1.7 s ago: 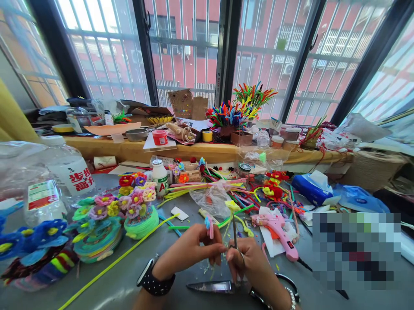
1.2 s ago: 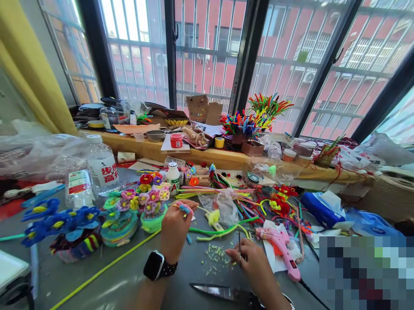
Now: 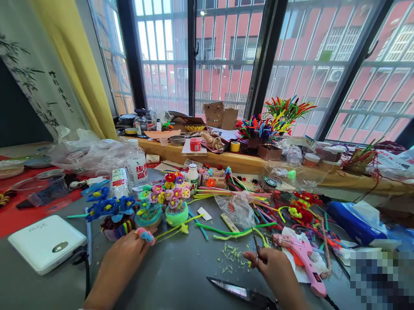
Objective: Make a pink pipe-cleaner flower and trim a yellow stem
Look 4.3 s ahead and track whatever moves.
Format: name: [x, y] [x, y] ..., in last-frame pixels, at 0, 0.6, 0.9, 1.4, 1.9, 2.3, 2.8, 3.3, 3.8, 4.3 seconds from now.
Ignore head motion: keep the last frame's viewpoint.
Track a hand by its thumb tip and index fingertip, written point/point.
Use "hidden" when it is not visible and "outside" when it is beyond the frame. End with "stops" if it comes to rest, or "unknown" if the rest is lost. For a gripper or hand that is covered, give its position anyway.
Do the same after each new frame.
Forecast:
trimmed yellow stem with bud: [169, 233] [178, 242] stops
small silver scissors: [257, 250] [254, 256] [235, 253] [241, 239] [236, 246] [236, 249] [254, 248] stops
bundle of pastel pipe cleaners: [217, 192] [217, 192] [217, 192] [217, 192] [230, 180] [242, 168] [247, 181] [276, 240] [266, 243] [260, 241]
left hand: [149, 237]/[152, 235] [250, 299]/[247, 255] [238, 293]/[239, 255] [233, 195]/[234, 191] unknown
right hand: [246, 250]/[256, 270] [227, 268]/[228, 278] [228, 268]/[229, 282] [238, 250]/[238, 264] [236, 260]/[234, 267] [239, 261]/[235, 262] [255, 248]/[251, 246] [266, 238]/[260, 242] [257, 237]/[252, 236] [260, 237]/[259, 227]

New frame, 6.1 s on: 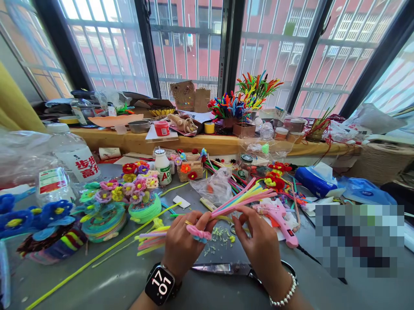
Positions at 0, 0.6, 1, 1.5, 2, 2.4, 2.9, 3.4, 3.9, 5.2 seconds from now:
bundle of pastel pipe cleaners: [210, 217] [209, 221] [207, 220] [193, 217] [91, 205] [196, 154] [192, 180] stops
pink pipe cleaner: hidden hidden hidden hidden [251, 172] [263, 184] [224, 195] [201, 198] [162, 182] [198, 194]
pink pipe cleaner: hidden hidden hidden hidden [271, 162] [269, 180] [223, 181] [204, 196] [269, 187] [172, 224]
left hand: [211, 223]/[211, 216] [214, 224]/[213, 219] [212, 223]/[212, 215] [204, 214]/[208, 206] [131, 190]/[130, 177] [204, 159]/[207, 147] [233, 207]/[234, 209] [200, 193]/[203, 193] [173, 185]/[177, 185] [212, 201]/[216, 204]
right hand: [238, 219]/[236, 210] [241, 218]/[238, 219] [239, 217]/[236, 218] [249, 210]/[242, 207] [267, 198]/[262, 198] [264, 198]/[258, 198] [231, 218]/[225, 227] [228, 224]/[226, 233] [267, 196]/[262, 199] [225, 230]/[220, 234]

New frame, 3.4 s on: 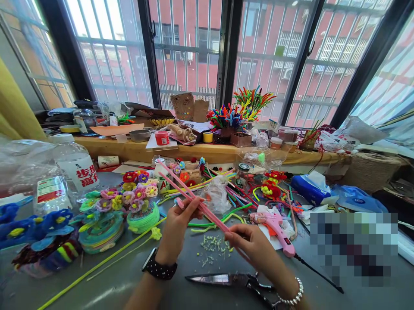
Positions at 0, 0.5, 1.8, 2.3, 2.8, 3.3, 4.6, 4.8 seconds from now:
pink pipe cleaner: [201, 207] [164, 190] [197, 203] [174, 200] [216, 218] [228, 224] [216, 221] [216, 219]
pink pipe cleaner: [203, 204] [265, 195] [188, 215] stops
left hand: [199, 201]/[203, 201] [174, 193]/[177, 193] [211, 209]/[215, 212] [197, 205]/[200, 204] [219, 215]/[223, 215] [201, 205]/[203, 204] [209, 211]/[211, 211] [208, 209]/[211, 206]
right hand: [226, 232]/[225, 242] [264, 204]/[259, 207] [224, 239]/[219, 243] [242, 221]/[237, 221] [233, 225]/[227, 222] [254, 211]/[251, 221] [227, 230]/[224, 246] [228, 231]/[221, 239]

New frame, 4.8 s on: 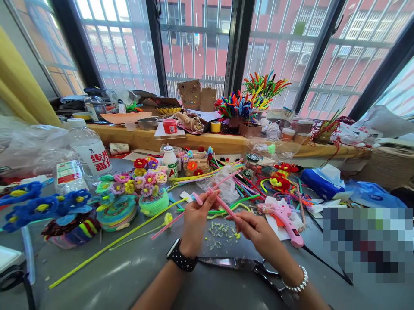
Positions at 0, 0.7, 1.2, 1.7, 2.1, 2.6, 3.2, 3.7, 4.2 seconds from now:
pink pipe cleaner: [224, 207] [221, 205] [221, 206] [219, 205] [234, 233] [218, 220] [213, 218] [208, 217] [183, 211]
pink pipe cleaner: [181, 216] [181, 216] [181, 216] [181, 216] [181, 216] [181, 216] [181, 216] [181, 216] [202, 197]
left hand: [217, 196]/[220, 194] [223, 198]/[227, 197] [219, 196]/[224, 196] [215, 194]/[221, 194] [235, 223]/[246, 210] [234, 220]/[235, 221] [229, 217]/[232, 217] [228, 220]/[228, 225] [206, 204]/[203, 200]
right hand: [236, 218]/[228, 226] [233, 220]/[223, 226] [230, 220]/[221, 229] [235, 215]/[237, 235] [233, 220]/[235, 236] [233, 219]/[240, 237] [237, 213]/[246, 231] [237, 212]/[246, 227] [248, 203]/[254, 221]

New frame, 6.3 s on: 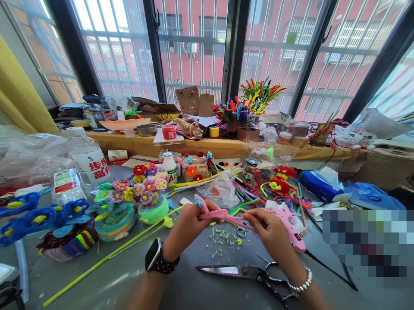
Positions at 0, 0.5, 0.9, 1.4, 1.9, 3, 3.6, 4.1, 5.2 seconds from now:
pink pipe cleaner: [212, 214] [207, 208] [204, 199] [205, 201] [202, 197] [194, 193] [192, 192] [196, 212] [204, 192]
pink pipe cleaner: [241, 221] [238, 220] [228, 217] [229, 219] [227, 211] [226, 208] [223, 205] [226, 211] [204, 198]
left hand: [219, 215]/[221, 219] [221, 213]/[222, 212] [215, 203]/[216, 212] [220, 209]/[219, 209] [211, 201]/[213, 210] [204, 195]/[205, 207] [203, 194]/[202, 203] [213, 208]/[218, 201] [198, 198]/[198, 199]
right hand: [246, 215]/[243, 221] [246, 216]/[243, 221] [234, 229]/[235, 228] [236, 226]/[237, 241] [239, 224]/[238, 221] [245, 217]/[242, 215] [246, 214]/[242, 217] [245, 217]/[240, 218] [311, 305]/[286, 297]

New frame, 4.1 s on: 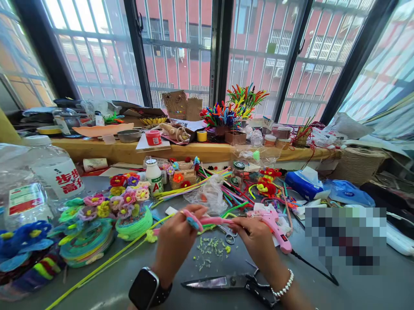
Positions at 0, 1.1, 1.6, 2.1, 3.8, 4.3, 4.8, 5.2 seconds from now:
pink pipe cleaner: [181, 224] [191, 200] [191, 201] [191, 204] [203, 206] [210, 214] [210, 208] [212, 211]
pink pipe cleaner: [212, 220] [191, 207] [186, 206] [184, 206] [199, 214] [208, 225] [205, 221] [206, 226]
large black-handled scissors: [237, 282] [244, 285] [246, 265] [248, 243] [230, 248] [228, 230] [233, 228] [233, 228]
left hand: [199, 218]/[204, 209] [184, 208]/[184, 208] [192, 208]/[192, 215] [192, 210]/[191, 215] [195, 216]/[196, 217] [202, 220]/[209, 219] [196, 217]/[203, 213] [195, 220]/[205, 215]
right hand: [233, 224]/[228, 226] [298, 309]/[275, 304] unknown

